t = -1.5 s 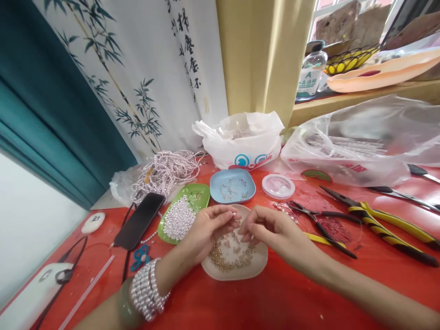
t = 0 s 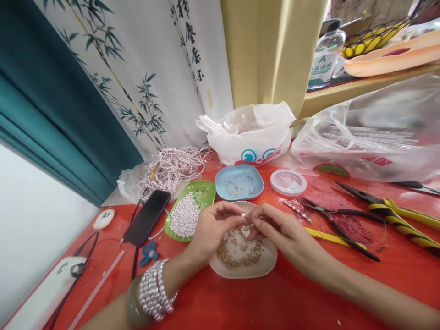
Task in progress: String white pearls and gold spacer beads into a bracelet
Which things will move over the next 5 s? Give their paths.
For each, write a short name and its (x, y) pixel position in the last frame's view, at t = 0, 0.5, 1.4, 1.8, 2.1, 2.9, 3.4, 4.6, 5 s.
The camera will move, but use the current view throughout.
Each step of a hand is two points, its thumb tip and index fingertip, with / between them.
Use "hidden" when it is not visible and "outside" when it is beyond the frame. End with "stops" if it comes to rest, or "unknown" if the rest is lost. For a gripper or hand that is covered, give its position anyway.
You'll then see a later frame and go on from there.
white pearl: (243, 215) (243, 216) (243, 215) (244, 215) (243, 214) (251, 209) (253, 209) (249, 224) (249, 223)
left hand: (246, 217)/(242, 213) (247, 219)/(240, 214) (245, 217)/(241, 214) (245, 218)/(241, 215) (245, 217)/(241, 214) (233, 220)/(240, 223) (243, 235)/(247, 239) (243, 215)/(241, 213) (244, 217)/(242, 215)
right hand: (254, 221)/(255, 228) (251, 220)/(252, 228) (249, 217)/(248, 226) (248, 219)/(248, 226) (249, 216)/(249, 224) (253, 213)/(253, 219) (254, 212)/(254, 217) (250, 228)/(254, 237) (249, 226)/(254, 235)

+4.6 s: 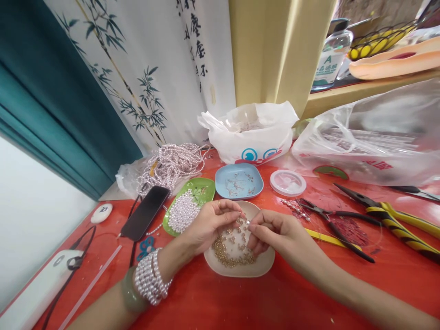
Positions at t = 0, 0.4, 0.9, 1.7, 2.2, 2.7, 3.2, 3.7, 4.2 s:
thin beading thread: (248, 224) (248, 223) (251, 217) (254, 214) (248, 223) (247, 230) stops
white pearl: (248, 223) (248, 222) (251, 216) (254, 212) (248, 221) hidden hidden hidden hidden
white pearl: hidden hidden hidden hidden (225, 208) (235, 213) (237, 217) (236, 218) (238, 222)
left hand: (243, 214)/(241, 212) (244, 215)/(242, 214) (211, 195)/(215, 191) (192, 202)/(198, 204) (223, 209)/(223, 206) (236, 215)/(236, 211) (238, 219)/(238, 215) (238, 220)/(240, 217) (240, 226)/(242, 220)
right hand: (249, 227)/(253, 236) (248, 225)/(253, 234) (250, 218)/(252, 229) (257, 216)/(255, 225) (248, 225)/(249, 236) (246, 232)/(250, 239) stops

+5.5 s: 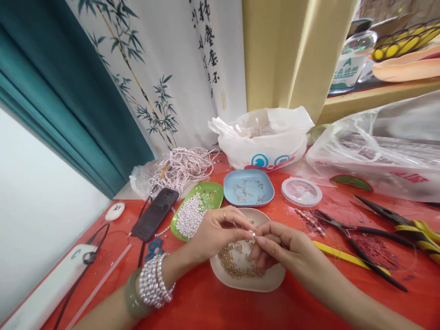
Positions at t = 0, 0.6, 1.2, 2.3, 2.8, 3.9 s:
thin beading thread: (255, 237) (257, 233) (265, 223) (265, 226) (261, 235) (266, 238)
left hand: (256, 236)/(256, 230) (255, 231)/(262, 229) (253, 239)/(258, 242) (252, 250)/(248, 253) (252, 229)/(249, 227) (251, 222)/(250, 222)
right hand: (253, 237)/(254, 245) (253, 235)/(255, 247) (264, 223)/(269, 235) (264, 224)/(269, 238) (260, 235)/(266, 247) (264, 244)/(268, 250)

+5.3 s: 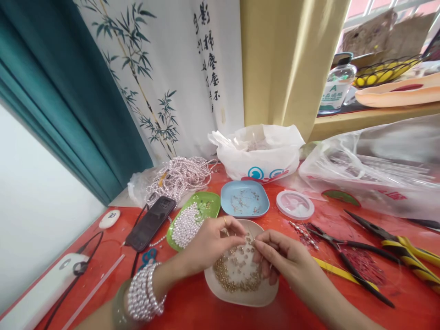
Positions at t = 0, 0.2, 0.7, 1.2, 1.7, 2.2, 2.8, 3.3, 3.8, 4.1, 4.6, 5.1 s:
white pearl: hidden hidden hidden hidden (233, 226) (250, 229) (249, 227) (250, 228) (251, 232) (254, 236) (260, 244) hidden
left hand: (247, 241)/(248, 237) (247, 244)/(251, 250) (195, 207)/(201, 207) (198, 211)/(201, 213) (233, 226)/(230, 229) (254, 230)/(248, 229) (251, 227)/(248, 222) (250, 228)/(248, 224) (253, 233)/(250, 229) (257, 239)/(253, 234) (261, 242)/(261, 242) (254, 231)/(256, 235)
right hand: (252, 239)/(257, 258) (253, 237)/(257, 256) (254, 238)/(258, 258) (254, 238)/(259, 258) (258, 242)/(261, 257) (262, 234)/(263, 248) (254, 240)/(261, 256) (255, 242)/(262, 257) (260, 246)/(264, 255) (263, 247)/(266, 254) (256, 244)/(256, 252) (257, 244)/(260, 256)

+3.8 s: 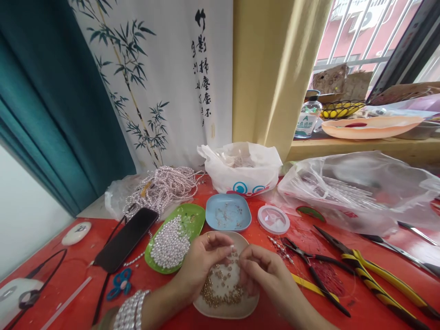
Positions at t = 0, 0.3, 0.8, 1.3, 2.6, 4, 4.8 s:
thin beading thread: (239, 258) (239, 258) (240, 260) (237, 260) (249, 238) (239, 262) (240, 263)
white pearl: (232, 247) (234, 252) (240, 260) hidden hidden hidden hidden
left hand: (234, 249)/(231, 244) (237, 255)/(234, 249) (241, 258)/(241, 258) (234, 247)/(236, 251) (239, 277)/(240, 281) (231, 241)/(227, 241) (233, 246)/(229, 241)
right hand: (240, 262)/(243, 270) (242, 263)/(245, 270) (236, 261)/(235, 268) (237, 261)/(239, 273) (249, 236)/(249, 245) (245, 270)/(244, 276) (245, 273)/(243, 278)

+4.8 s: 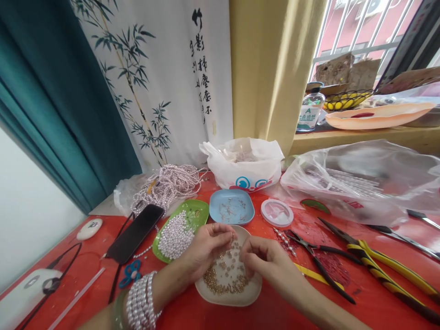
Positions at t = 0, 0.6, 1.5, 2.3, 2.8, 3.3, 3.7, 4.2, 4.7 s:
thin beading thread: (243, 253) (242, 253) (239, 247) (244, 235) (243, 236) (243, 239) (243, 239) (243, 237) (242, 244)
left hand: (236, 237)/(233, 233) (236, 235)/(232, 233) (237, 239)/(235, 235) (190, 206)/(193, 205) (179, 211)/(187, 211) (180, 216)/(184, 219) (188, 212)/(191, 214) (191, 214)/(194, 215) (188, 213)/(193, 215)
right hand: (248, 263)/(246, 267) (248, 262)/(246, 267) (241, 252)/(242, 261) (245, 235)/(247, 250) (243, 239)/(248, 254) (243, 239)/(245, 251) (242, 239)/(244, 251) (243, 238)/(245, 251) (242, 244)/(243, 248)

